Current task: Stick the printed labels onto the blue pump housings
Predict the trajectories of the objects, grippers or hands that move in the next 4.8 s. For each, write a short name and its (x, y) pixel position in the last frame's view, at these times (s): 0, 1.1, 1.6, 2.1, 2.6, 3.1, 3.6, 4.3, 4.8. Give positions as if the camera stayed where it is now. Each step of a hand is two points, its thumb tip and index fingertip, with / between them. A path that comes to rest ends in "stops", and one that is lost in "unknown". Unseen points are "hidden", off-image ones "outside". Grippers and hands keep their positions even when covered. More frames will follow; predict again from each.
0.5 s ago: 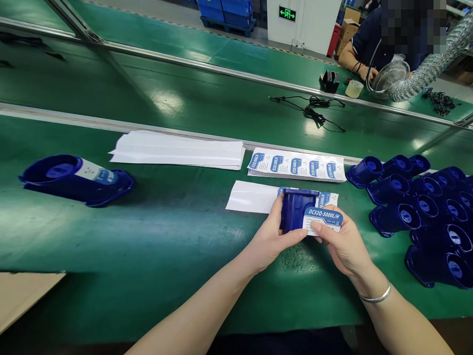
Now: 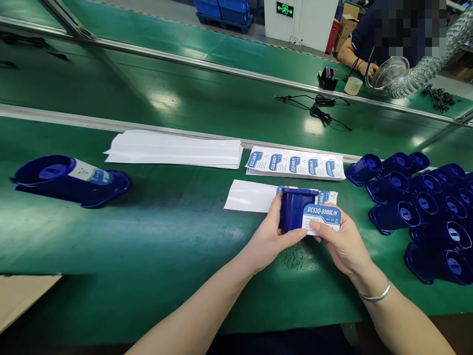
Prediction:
blue pump housing: (296, 210) (296, 215) (294, 214) (291, 219) (297, 214) (291, 210) (293, 212) (287, 226) (301, 223)
blue and white printed label: (321, 220) (317, 222) (318, 221) (312, 231) (318, 223) (313, 215) (315, 221) (299, 237) (297, 228)
left hand: (310, 226)/(294, 187) (297, 204)/(297, 195) (308, 222)/(295, 198) (297, 208)/(287, 191) (307, 232)/(292, 195) (294, 211)/(291, 195) (297, 220)/(295, 202) (280, 236)/(285, 209) (290, 209)/(314, 220)
right hand: (311, 223)/(317, 218) (312, 221)/(314, 220) (318, 214)/(315, 219) (312, 222)/(308, 220) (323, 211)/(315, 214) (331, 208)/(328, 212) (331, 215)/(339, 236) (324, 223)/(330, 245) (341, 207)/(332, 195)

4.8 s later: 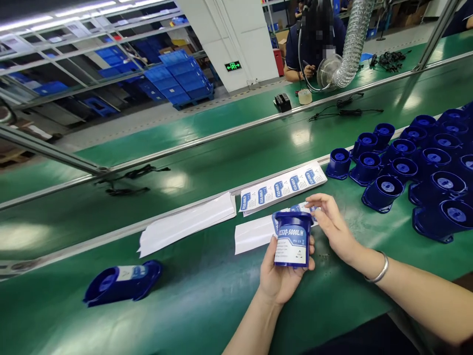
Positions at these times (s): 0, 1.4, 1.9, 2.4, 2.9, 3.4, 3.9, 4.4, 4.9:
blue pump housing: (293, 240) (308, 236) (303, 249) (305, 246) (302, 252) (305, 252) (304, 244) (301, 257) (302, 246)
blue and white printed label: (291, 246) (305, 241) (300, 254) (302, 250) (299, 258) (303, 258) (302, 250) (298, 265) (299, 252)
left hand: (277, 233)/(306, 231) (316, 262)/(306, 218) (293, 232)/(304, 224) (317, 259)/(306, 223) (292, 234)/(303, 228) (297, 237)/(303, 230) (322, 257)/(306, 227) (297, 237)/(302, 235) (317, 249)/(307, 234)
right hand: (315, 213)/(310, 203) (316, 212)/(315, 195) (316, 240)/(311, 205) (321, 236)/(315, 203) (316, 241)/(311, 206) (317, 237)/(311, 204) (316, 233)/(311, 201) (312, 253)/(304, 214) (312, 239)/(305, 206)

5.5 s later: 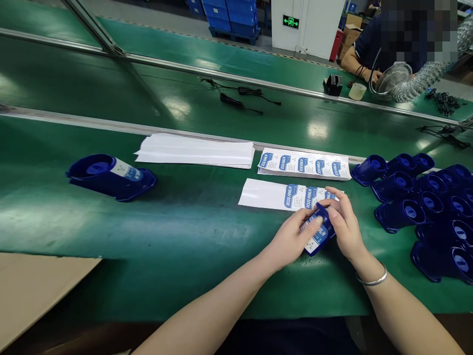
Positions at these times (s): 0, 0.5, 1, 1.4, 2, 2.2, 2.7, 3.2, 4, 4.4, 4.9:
blue pump housing: (318, 230) (321, 232) (320, 230) (322, 238) (325, 238) (324, 242) (329, 236) (323, 218) (140, 209) (126, 196) (101, 197)
blue and white printed label: (316, 236) (320, 237) (320, 235) (322, 239) (326, 239) (325, 243) (330, 238) (323, 218) (147, 200) (137, 187) (125, 184)
left hand: (324, 221)/(321, 219) (327, 225)/(323, 217) (328, 246)/(315, 214) (328, 228)/(320, 222) (331, 244)/(321, 221) (333, 236)/(324, 214) (330, 257)/(322, 219) (328, 237)/(308, 200) (158, 205)/(126, 185) (150, 194)/(124, 165) (173, 183)/(132, 154)
right hand: (328, 209)/(327, 190) (327, 211)/(328, 191) (322, 212)/(323, 191) (318, 208)/(316, 196) (318, 208)/(317, 194) (315, 212)/(314, 196) (321, 206)/(322, 188) (340, 196)/(326, 187) (327, 205)/(323, 194) (322, 208)/(319, 196) (317, 205)/(315, 193)

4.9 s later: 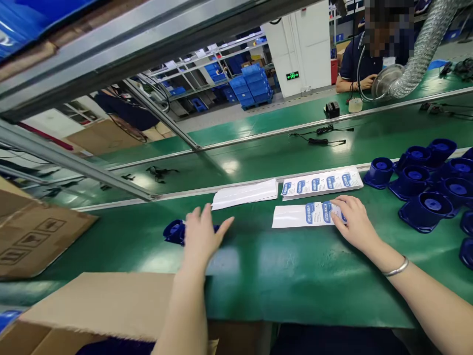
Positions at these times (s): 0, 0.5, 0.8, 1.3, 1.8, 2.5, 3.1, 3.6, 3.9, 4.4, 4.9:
blue pump housing: (426, 212) (426, 212) (426, 212) (420, 208) (371, 214) (313, 216) (310, 217) (315, 216) (317, 216) stops
blue and white printed label: (314, 213) (312, 214) (326, 208) (439, 170) (429, 190) (338, 203) (342, 211) (338, 222) (335, 219) stops
left hand: (232, 217)/(210, 203) (317, 235)/(305, 206) (315, 231)/(303, 205) (316, 225)/(304, 203) (331, 220)/(355, 224) (306, 208)/(317, 206) (309, 213)/(318, 205) (317, 215)/(318, 200) (318, 213)/(317, 199) (318, 216)/(319, 201) (319, 217)/(320, 202)
right hand: (333, 214)/(330, 204) (314, 206)/(315, 205) (323, 215)/(318, 212) (410, 204)/(454, 181) (369, 226)/(412, 202) (341, 204)/(346, 200) (338, 214)/(348, 214) (331, 227)/(341, 224) (329, 223)/(336, 221) stops

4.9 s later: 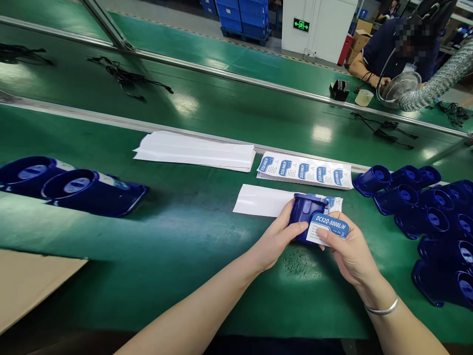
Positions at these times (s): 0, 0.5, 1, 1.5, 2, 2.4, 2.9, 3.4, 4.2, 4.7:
left hand: (308, 220)/(308, 198) (309, 220)/(308, 195) (309, 219)/(307, 195) (318, 231)/(311, 198) (318, 231)/(311, 199) (317, 231)/(311, 200) (310, 216)/(307, 196) (307, 211)/(306, 197) (314, 220)/(307, 201) (306, 214)/(304, 197)
right hand: (318, 230)/(325, 228) (318, 231)/(325, 228) (318, 230)/(325, 227) (319, 230)/(325, 227) (319, 230)/(326, 227) (319, 230)/(325, 228) (318, 230)/(324, 228) (315, 232)/(321, 228) (318, 228)/(323, 228) (333, 221)/(328, 220)

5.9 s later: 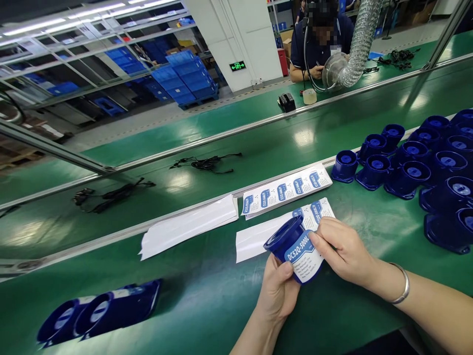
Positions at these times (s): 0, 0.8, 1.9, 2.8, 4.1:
blue pump housing: (293, 250) (297, 246) (315, 246) (309, 249) (307, 258)
blue and white printed label: (303, 256) (299, 251) (312, 251) (307, 255) (305, 266)
left hand: (293, 261)/(294, 229) (283, 241)/(305, 232) (314, 251)/(314, 229) (301, 232)/(309, 225) (304, 240)/(310, 235)
right hand: (312, 237)/(333, 254) (321, 220)/(317, 218) (318, 219)/(317, 201) (314, 233)/(312, 206) (316, 247)/(311, 210)

